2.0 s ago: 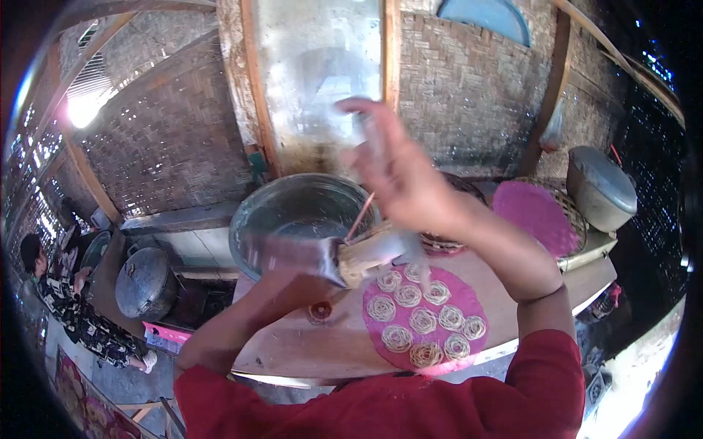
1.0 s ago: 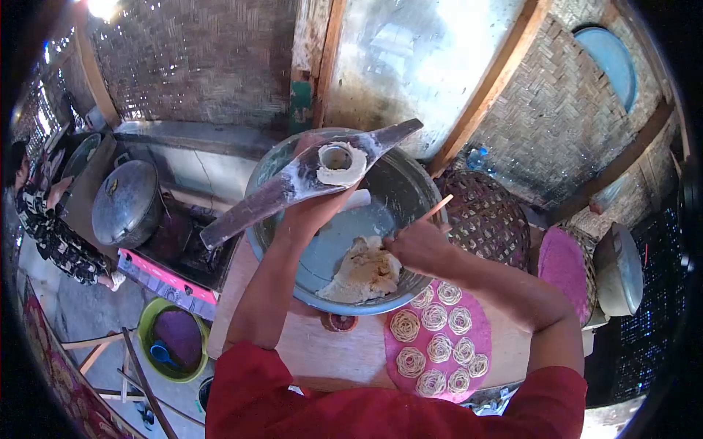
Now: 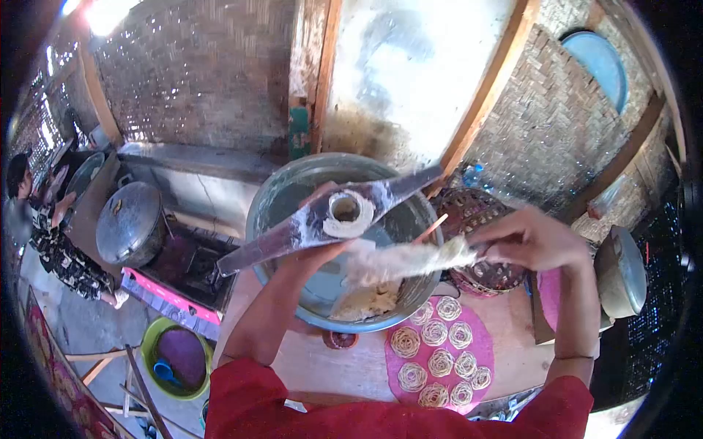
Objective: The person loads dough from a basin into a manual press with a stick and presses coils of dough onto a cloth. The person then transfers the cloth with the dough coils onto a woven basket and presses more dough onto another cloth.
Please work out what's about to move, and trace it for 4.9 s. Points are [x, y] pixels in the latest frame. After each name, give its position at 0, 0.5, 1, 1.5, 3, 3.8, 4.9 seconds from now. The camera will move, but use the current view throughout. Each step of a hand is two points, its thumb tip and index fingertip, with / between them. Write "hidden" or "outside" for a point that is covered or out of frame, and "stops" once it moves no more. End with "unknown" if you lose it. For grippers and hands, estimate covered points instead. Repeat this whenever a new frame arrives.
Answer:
wooden press half with brass barrel: [345, 213] [401, 217] [394, 212] [408, 229] [350, 183] [302, 170] [325, 139]
wooden press half with white plunger: [357, 248] [311, 262] [350, 272] [329, 256] [335, 247] [401, 327] [339, 278]
flat wooden spatula: [450, 254] [498, 231] [545, 255] [554, 258] [442, 254] [474, 292] [425, 254]
left hand: [363, 220]/[355, 201] [405, 225]/[404, 217] [413, 218]/[405, 196] [429, 227]/[417, 207] [371, 186]/[361, 174] [308, 188]/[313, 194] [327, 135]/[337, 162]
right hand: [489, 255]/[471, 242] [492, 202]/[476, 189] [504, 261]/[496, 232] [490, 266]/[491, 244] [458, 273]/[443, 240] [438, 280]/[377, 315] [464, 255]/[443, 244]

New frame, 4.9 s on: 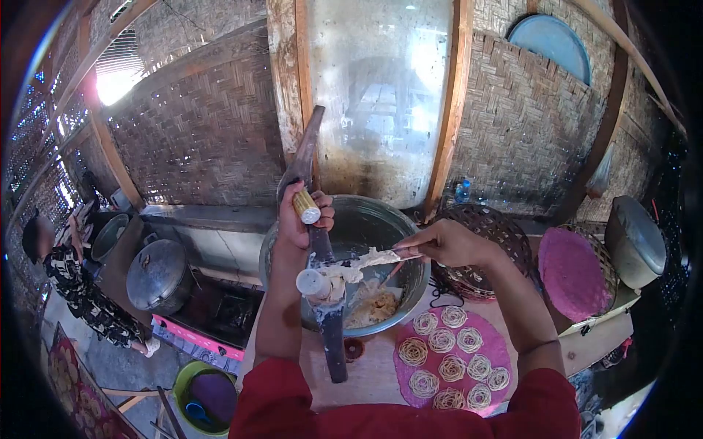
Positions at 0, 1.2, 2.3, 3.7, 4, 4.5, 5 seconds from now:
wooden press half with brass barrel: [299, 184] [354, 265] [550, 319] [530, 328] [529, 331] [540, 337] [480, 412]
wooden press half with white plunger: [324, 285] [492, 285] [568, 305] [539, 318] [539, 322] [546, 329] [487, 404]
flat wooden spatula: [387, 257] [428, 277] stops
left hand: [299, 181]/[310, 199] [367, 261]/[360, 246] [558, 266]/[523, 232] [523, 269]/[499, 267] [521, 280]/[500, 281] [541, 285]/[519, 279] [471, 396]/[474, 409]
right hand: [421, 253]/[400, 246] [520, 286]/[476, 293] [564, 378]/[548, 362] [555, 349]/[550, 355] [556, 352]/[552, 356] [562, 353]/[546, 350] [581, 312]/[580, 300]

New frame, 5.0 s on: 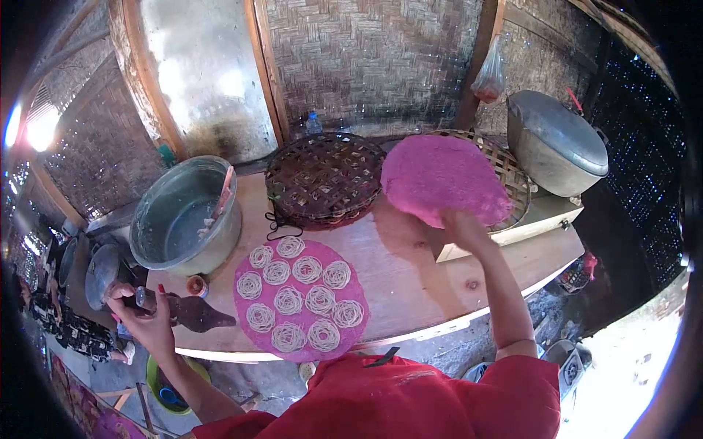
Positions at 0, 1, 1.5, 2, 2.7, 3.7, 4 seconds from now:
wooden press half with brass barrel: [176, 315] [165, 317] [164, 318] [232, 281] [327, 264] [333, 271] [310, 269]
wooden press half with white plunger: [193, 313] [176, 317] [175, 317] [244, 303] [340, 251] [340, 259] [326, 252]
round pink mesh cloth: [443, 181] [292, 282] [295, 297] stops
left hand: [155, 289]/[129, 289] [156, 294]/[133, 296] [158, 302]/[135, 304] [180, 258]/[155, 238] [292, 202]/[281, 213] [291, 215]/[282, 223] [225, 201]/[251, 196]
right hand: [441, 224]/[439, 210] [298, 213]/[295, 219] [297, 238]/[298, 234] [307, 354]/[285, 285] [370, 273]/[376, 291] [371, 280]/[382, 289] [377, 281]/[375, 291]

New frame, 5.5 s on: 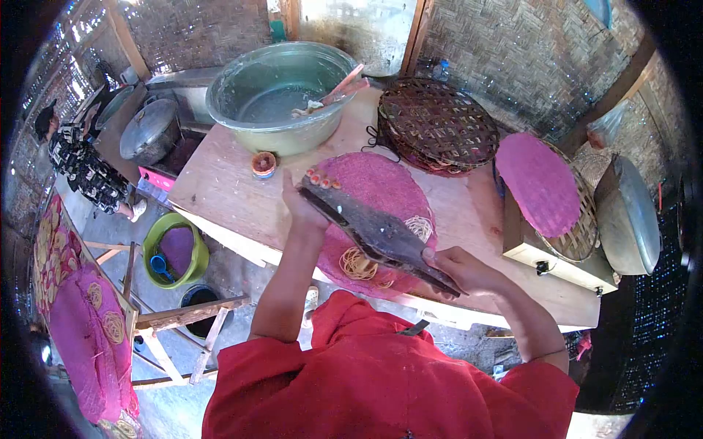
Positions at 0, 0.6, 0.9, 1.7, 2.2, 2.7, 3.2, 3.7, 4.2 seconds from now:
wooden press half with brass barrel: [373, 246] [388, 232] [404, 233] [412, 237] [388, 213] [383, 210] [379, 211] [380, 206] [359, 194]
wooden press half with white plunger: [384, 235] [400, 222] [415, 224] [423, 229] [396, 205] [388, 200] [385, 202] [386, 198] [361, 186]
left hand: [287, 166]/[307, 174] [307, 151]/[329, 164] [330, 155]/[346, 165] [341, 166]/[356, 176] [308, 137]/[326, 152] [293, 154]/[309, 163] [291, 156]/[306, 165] [306, 156]/[313, 170] [257, 154]/[268, 170]
right hand: [427, 253]/[425, 283] [443, 237]/[440, 273] [451, 236]/[452, 269] [457, 244]/[461, 275] [434, 212]/[430, 246] [425, 198]/[441, 236] [419, 204]/[436, 239] [439, 184]/[408, 215] [389, 215]/[378, 222]

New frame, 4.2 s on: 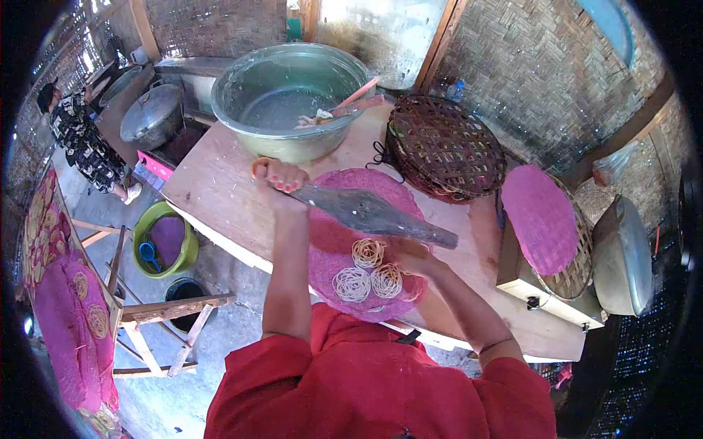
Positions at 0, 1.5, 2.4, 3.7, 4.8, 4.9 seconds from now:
wooden press half with brass barrel: [360, 218] [326, 168] [161, 113] [163, 113] [162, 108] [162, 102]
wooden press half with white plunger: [364, 210] [449, 152] [211, 149] [214, 150] [213, 148] [211, 141]
left hand: [258, 164]/[269, 182] [323, 179]/[338, 168] [179, 128]/[182, 119] [181, 114]/[183, 111] [187, 112]/[190, 104] [184, 105]/[186, 103]
right hand: [388, 240]/[376, 245] [469, 53]/[482, 31] [428, 267]/[431, 254] [420, 255]/[423, 242] [414, 263]/[422, 255] [409, 266]/[419, 256]

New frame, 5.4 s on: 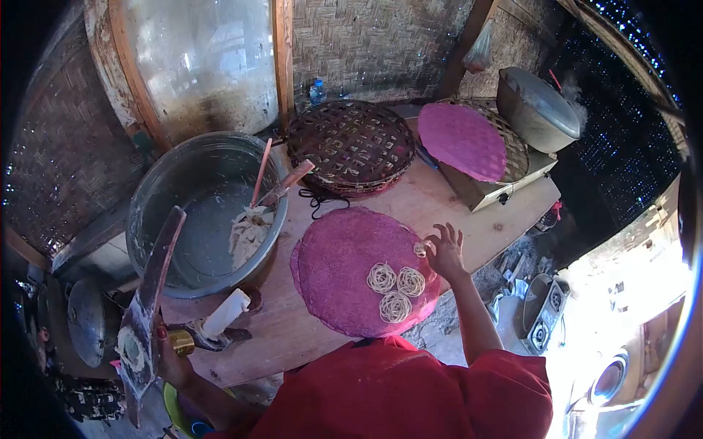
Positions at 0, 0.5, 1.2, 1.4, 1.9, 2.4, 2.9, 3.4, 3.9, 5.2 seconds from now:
wooden press half with brass barrel: [137, 347] [149, 368] [154, 366] [150, 363] [155, 361] [90, 362] [133, 301] [128, 290] [135, 222] [135, 179]
wooden press half with white plunger: [212, 330] [203, 336] [196, 298] [162, 313] [172, 308] [166, 358] [199, 368] [194, 370] [73, 301] [89, 288]
flat wooden spatula: [285, 183] [285, 183] [285, 183] [285, 183] [255, 211] [240, 251] [241, 265] [263, 227] [189, 163] [204, 113]
left hand: [154, 327]/[151, 321] [168, 354]/[158, 346] [151, 336]/[149, 331] [152, 337]/[151, 334] [160, 336]/[158, 335] [108, 344]/[107, 334] [143, 305]/[147, 305] [144, 302]/[143, 290] [147, 223]/[119, 203] [157, 173]/[132, 158]
right hand: [425, 252]/[425, 241] [424, 248]/[425, 237] [225, 236]/[213, 229] [243, 213]/[242, 210] [250, 220]/[245, 220] [242, 246]/[240, 249] [248, 259]/[248, 255] [277, 203]/[267, 206] [201, 160]/[207, 151] [216, 114]/[214, 97]

